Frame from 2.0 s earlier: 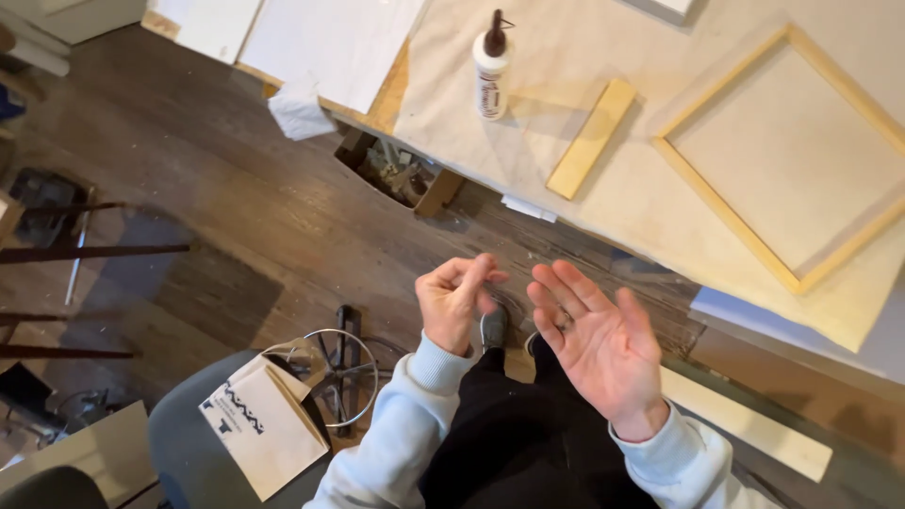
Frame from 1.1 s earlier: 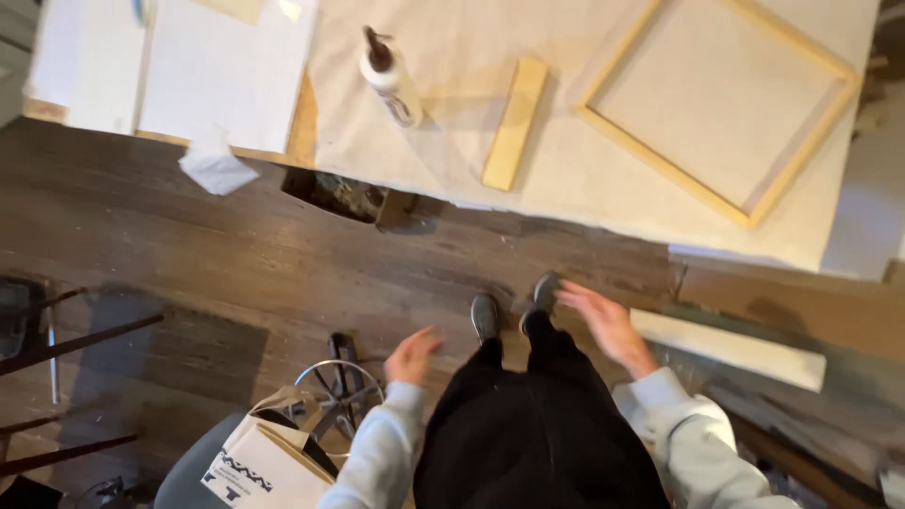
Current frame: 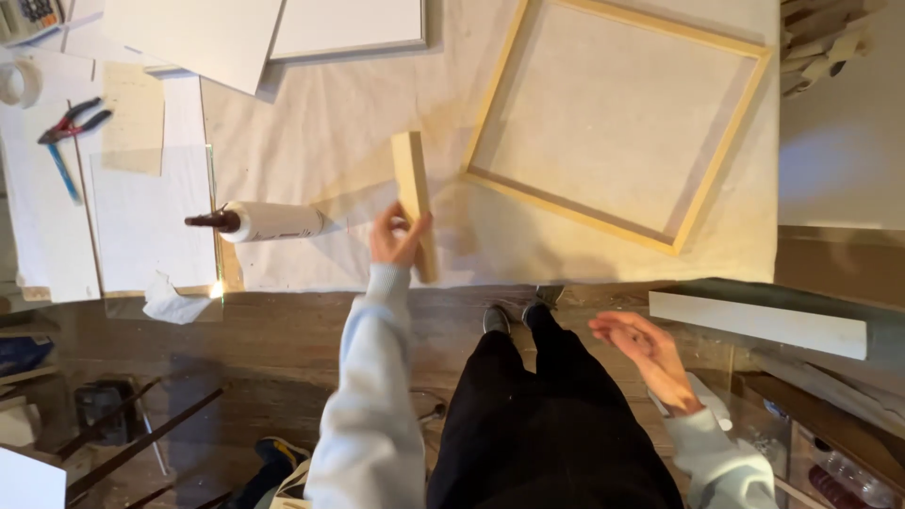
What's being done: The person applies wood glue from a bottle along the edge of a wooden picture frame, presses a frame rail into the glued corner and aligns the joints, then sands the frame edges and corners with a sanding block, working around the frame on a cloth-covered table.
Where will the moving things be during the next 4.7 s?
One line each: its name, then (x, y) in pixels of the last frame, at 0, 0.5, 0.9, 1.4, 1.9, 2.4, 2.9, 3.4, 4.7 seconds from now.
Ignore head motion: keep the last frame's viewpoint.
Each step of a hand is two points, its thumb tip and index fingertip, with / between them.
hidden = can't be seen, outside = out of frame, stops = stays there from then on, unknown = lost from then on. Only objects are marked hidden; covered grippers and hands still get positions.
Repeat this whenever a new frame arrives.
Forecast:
yellow sanding block: (414, 204) (603, 297) (703, 291) (673, 254) (653, 258) (647, 247) (657, 238) (672, 243) (673, 253)
left hand: (425, 224)/(408, 209) (566, 288)/(609, 300) (604, 255)/(620, 240) (596, 267)/(607, 234) (578, 259)/(602, 235) stops
right hand: (615, 330)/(599, 316) (629, 290)/(595, 263) (694, 300)/(726, 279) (657, 267)/(670, 237) (641, 275)/(647, 246) (634, 266)/(644, 237) (641, 259)/(650, 232) (646, 262)/(658, 234) (645, 261)/(657, 236)

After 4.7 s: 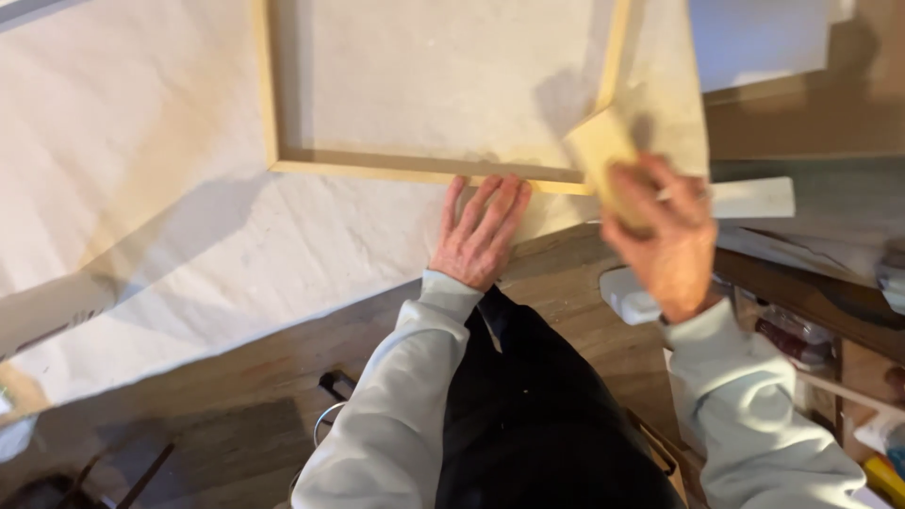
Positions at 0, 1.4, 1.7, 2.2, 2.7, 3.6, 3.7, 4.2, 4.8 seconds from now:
yellow sanding block: (631, 195) (625, 186) (626, 175) (609, 194) (598, 200) (638, 181) (597, 181) (627, 166) (599, 166)
right hand: (593, 211)/(602, 172) (590, 209)/(599, 169) (594, 199)/(605, 159) (579, 207)/(590, 168) (579, 213)/(585, 173) (606, 208)/(614, 167) (585, 207)/(594, 168) (605, 196)/(614, 160) (584, 198)/(596, 157)

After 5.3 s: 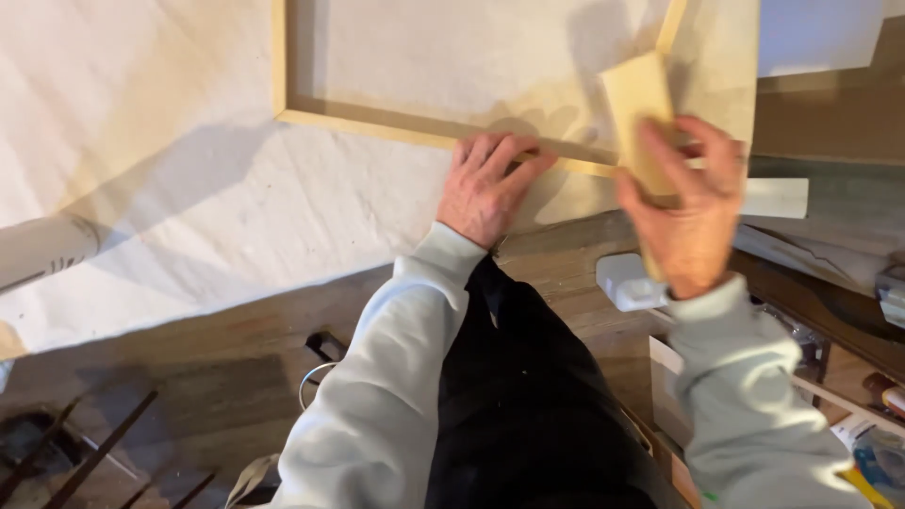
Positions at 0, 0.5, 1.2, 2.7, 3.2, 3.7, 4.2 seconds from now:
yellow sanding block: (652, 158) (663, 178) (620, 171) (648, 188) (622, 180) (620, 157) (656, 156)
right hand: (625, 189)/(641, 147) (620, 198)/(638, 156) (606, 193)/(620, 148) (614, 203)/(627, 159) (604, 197)/(618, 151) (599, 182)/(619, 138) (626, 182)/(643, 143)

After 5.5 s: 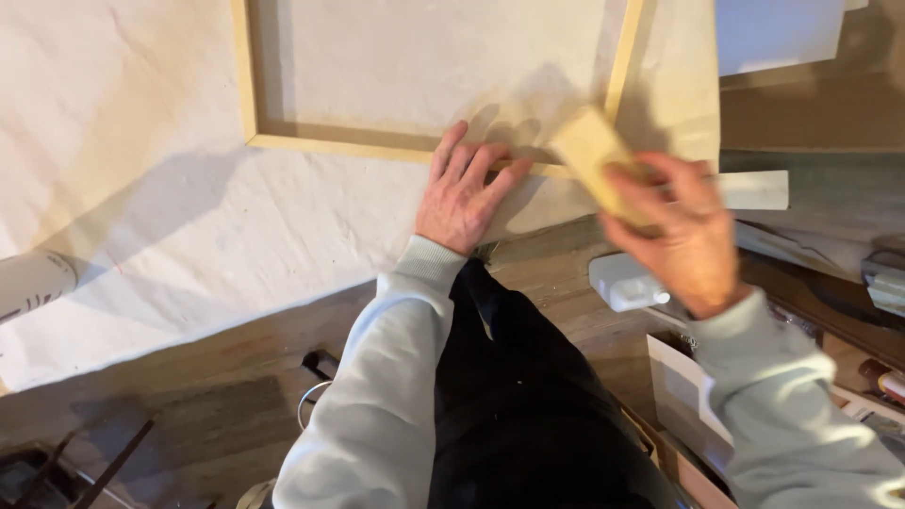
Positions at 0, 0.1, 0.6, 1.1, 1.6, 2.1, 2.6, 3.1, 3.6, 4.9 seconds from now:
yellow sanding block: (629, 191) (657, 165) (644, 198) (616, 196) (626, 164) (658, 157) (668, 236) (737, 331) (728, 322) (620, 180)
left hand: (504, 185)/(528, 159) (505, 186)/(530, 160) (510, 188)/(535, 162) (511, 187)/(536, 158) (510, 188)/(537, 159) (509, 183)/(535, 155) (513, 202)/(541, 166) (533, 264)/(553, 237) (616, 232)/(618, 170) (532, 204)/(552, 162)
right hand: (607, 213)/(607, 169) (625, 198)/(630, 154) (616, 218)/(619, 175) (600, 216)/(605, 172) (604, 193)/(619, 147) (620, 188)/(640, 144) (642, 263)/(660, 220) (746, 344)/(765, 319) (740, 338)/(753, 309) (599, 210)/(603, 163)

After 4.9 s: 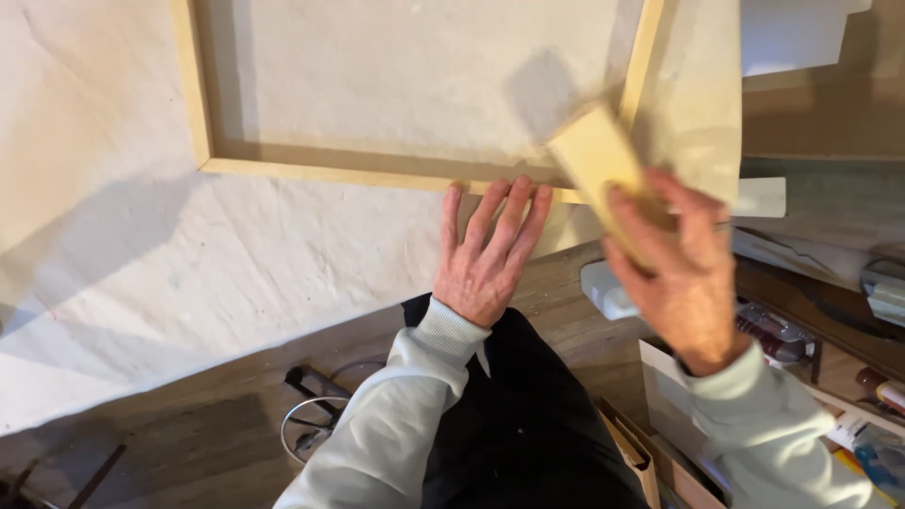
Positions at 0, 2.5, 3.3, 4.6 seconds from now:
yellow sanding block: (626, 206) (635, 170) (623, 173) (648, 171)
right hand: (601, 239)/(606, 189) (617, 226)/(635, 173) (615, 228)/(628, 172) (602, 233)/(612, 175)

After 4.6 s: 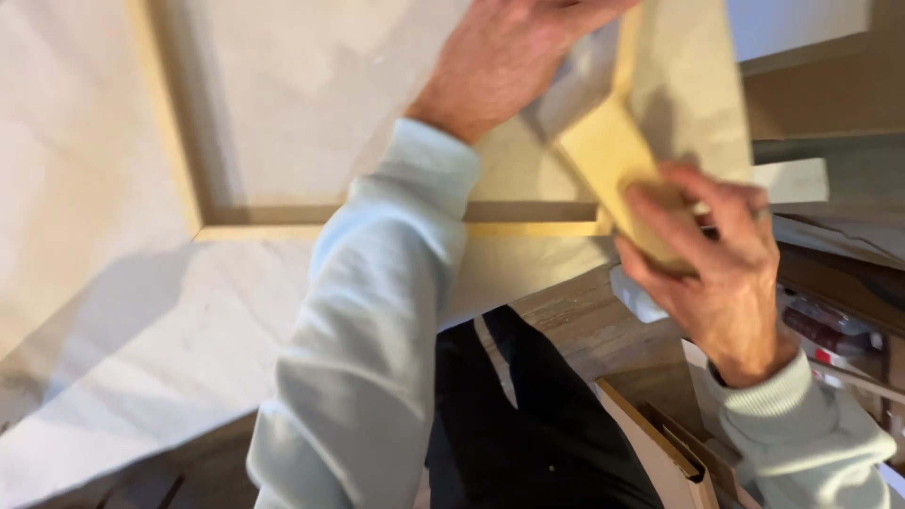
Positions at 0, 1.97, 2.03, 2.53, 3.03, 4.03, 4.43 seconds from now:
yellow sanding block: (643, 206) (659, 202) (615, 205) (631, 199) (638, 205) (708, 418) (707, 419)
right hand: (605, 268)/(607, 216) (628, 247)/(641, 205) (610, 254)/(618, 208) (602, 255)/(610, 204) (611, 264)/(612, 218) (704, 416)/(717, 382) (703, 420)/(715, 385)

